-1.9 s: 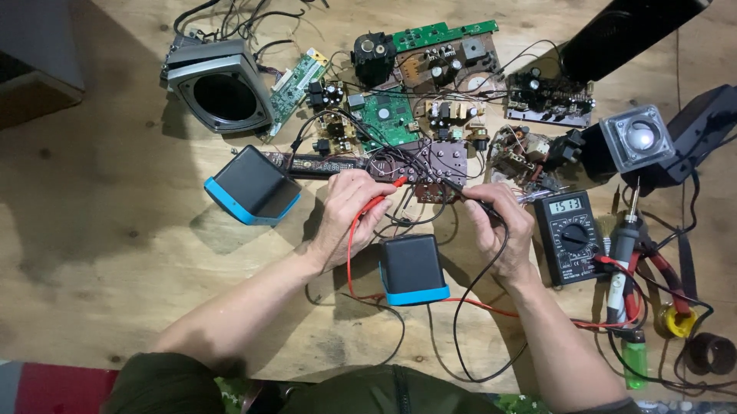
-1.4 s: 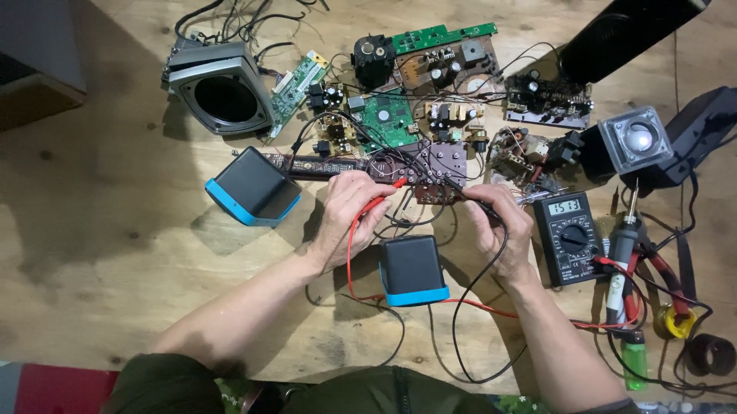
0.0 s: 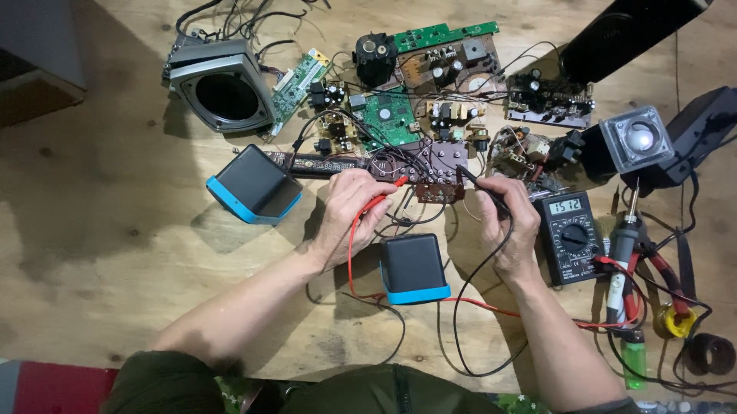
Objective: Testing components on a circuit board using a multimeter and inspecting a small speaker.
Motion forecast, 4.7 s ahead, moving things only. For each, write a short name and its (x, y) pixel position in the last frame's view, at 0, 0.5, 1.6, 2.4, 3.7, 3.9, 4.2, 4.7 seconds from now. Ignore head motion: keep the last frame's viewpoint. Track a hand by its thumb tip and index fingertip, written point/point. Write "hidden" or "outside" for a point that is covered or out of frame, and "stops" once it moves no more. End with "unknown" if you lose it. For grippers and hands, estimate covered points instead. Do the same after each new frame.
red multimeter probe: (389, 190) (389, 190) (389, 191) (389, 190) (372, 183) stops
black multimeter probe: (477, 183) (475, 184) (467, 194) (463, 195) stops
left hand: (391, 200)/(395, 189) (391, 201)/(394, 189) (391, 200)/(395, 188) (390, 199)/(394, 189) (376, 190)/(380, 179) (374, 189)/(378, 181) (377, 193)/(381, 186) (381, 195)/(383, 187)
right hand: (481, 190)/(481, 183) (479, 190)/(480, 182) (469, 200)/(468, 192) (463, 199)/(461, 191) stops

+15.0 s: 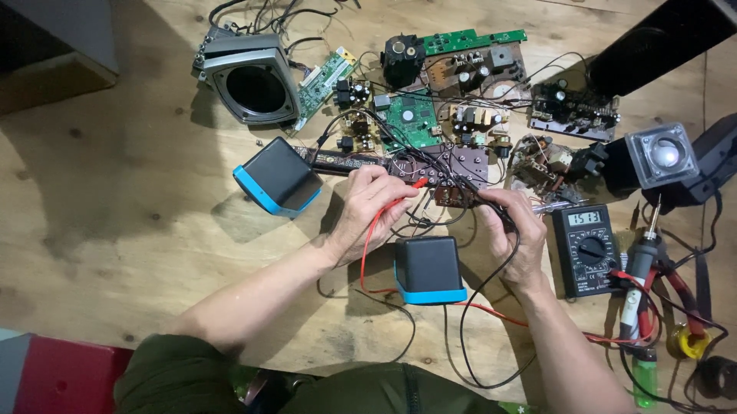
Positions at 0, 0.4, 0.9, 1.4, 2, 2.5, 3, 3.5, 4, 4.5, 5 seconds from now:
red multimeter probe: (408, 193) (403, 190) (400, 187) (396, 191) (396, 192) (397, 194) (405, 201) (425, 210) stops
black multimeter probe: (480, 198) (490, 199) (485, 201) (484, 200) (483, 200) (484, 202) (500, 212) (491, 213) stops
left hand: (411, 202)/(418, 193) (405, 199)/(413, 190) (402, 197)/(407, 188) (399, 196)/(403, 190) (400, 197)/(404, 193) (405, 201)/(407, 196) (410, 209)/(414, 202) (433, 217)/(434, 211) stops
right hand: (483, 204)/(481, 192) (490, 202)/(489, 192) (488, 204)/(487, 197) (486, 204)/(486, 197) (486, 204)/(486, 197) (486, 204)/(485, 198) (504, 203)/(500, 210) (485, 209)/(488, 207) (479, 212)/(480, 206) (480, 212)/(478, 207) (480, 214)/(479, 212)

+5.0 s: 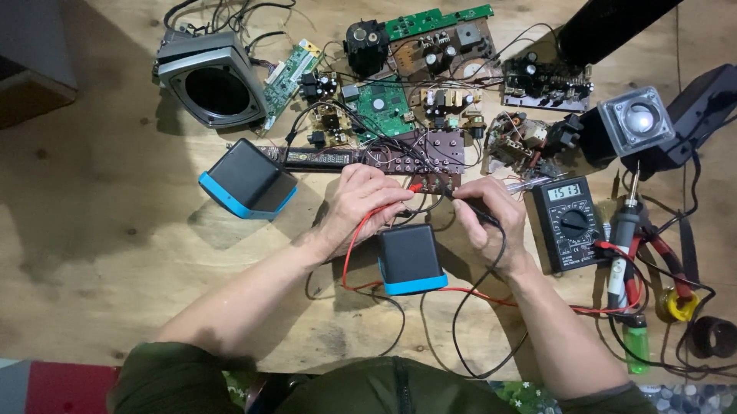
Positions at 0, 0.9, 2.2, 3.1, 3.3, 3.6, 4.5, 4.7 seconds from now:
red multimeter probe: (401, 197) (400, 196) (383, 180) outside (714, 247) (706, 238) stops
black multimeter probe: (465, 200) (466, 200) (539, 219) outside (698, 253) (683, 247) (686, 240) (686, 240)
left hand: (405, 204)/(411, 194) (405, 205)/(411, 195) (391, 201)/(400, 186) (408, 195)/(428, 143) (391, 171)/(404, 127) (388, 162)/(398, 125) (435, 126)/(447, 99) (457, 125)/(465, 108)
right hand: (456, 199)/(456, 196) (456, 196)/(456, 194) (503, 201)/(493, 192) (736, 269)/outside (697, 264)/(712, 241) (693, 254)/(715, 239) (477, 145)/(491, 145) (473, 142)/(492, 145)

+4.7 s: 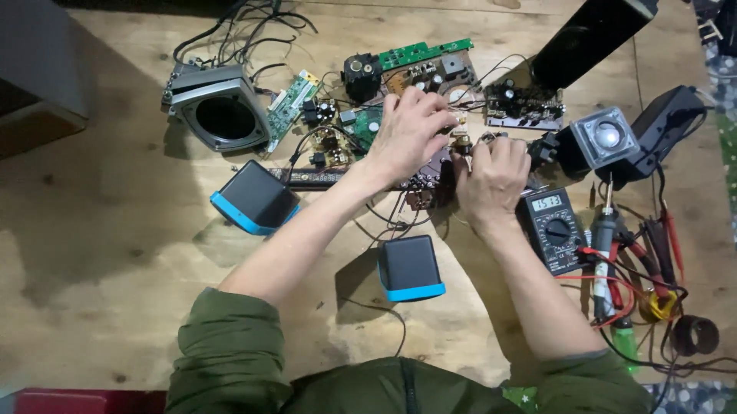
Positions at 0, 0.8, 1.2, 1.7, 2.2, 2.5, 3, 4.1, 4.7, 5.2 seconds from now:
small black cube speaker with blue rim: (411, 268) (411, 268) (411, 268) (411, 268) (411, 268) (411, 268) (412, 268) (412, 227) (410, 229) (408, 223)
left hand: (445, 140)/(452, 125) (432, 152)/(457, 138) (431, 156)/(456, 139) (435, 153)/(455, 140) (403, 186)/(406, 175) (373, 213)/(374, 206) (388, 255)/(384, 226) (393, 270)/(387, 201) (393, 270)/(389, 197) (396, 265)/(390, 188)
right hand: (460, 155)/(478, 157) (461, 153)/(477, 159) (461, 146)/(476, 160) (461, 151)/(476, 158) (442, 204)/(441, 196) (434, 205)/(439, 189) (438, 316)/(402, 224) (418, 271)/(406, 196) (412, 268)/(403, 197) (405, 249)/(418, 209)

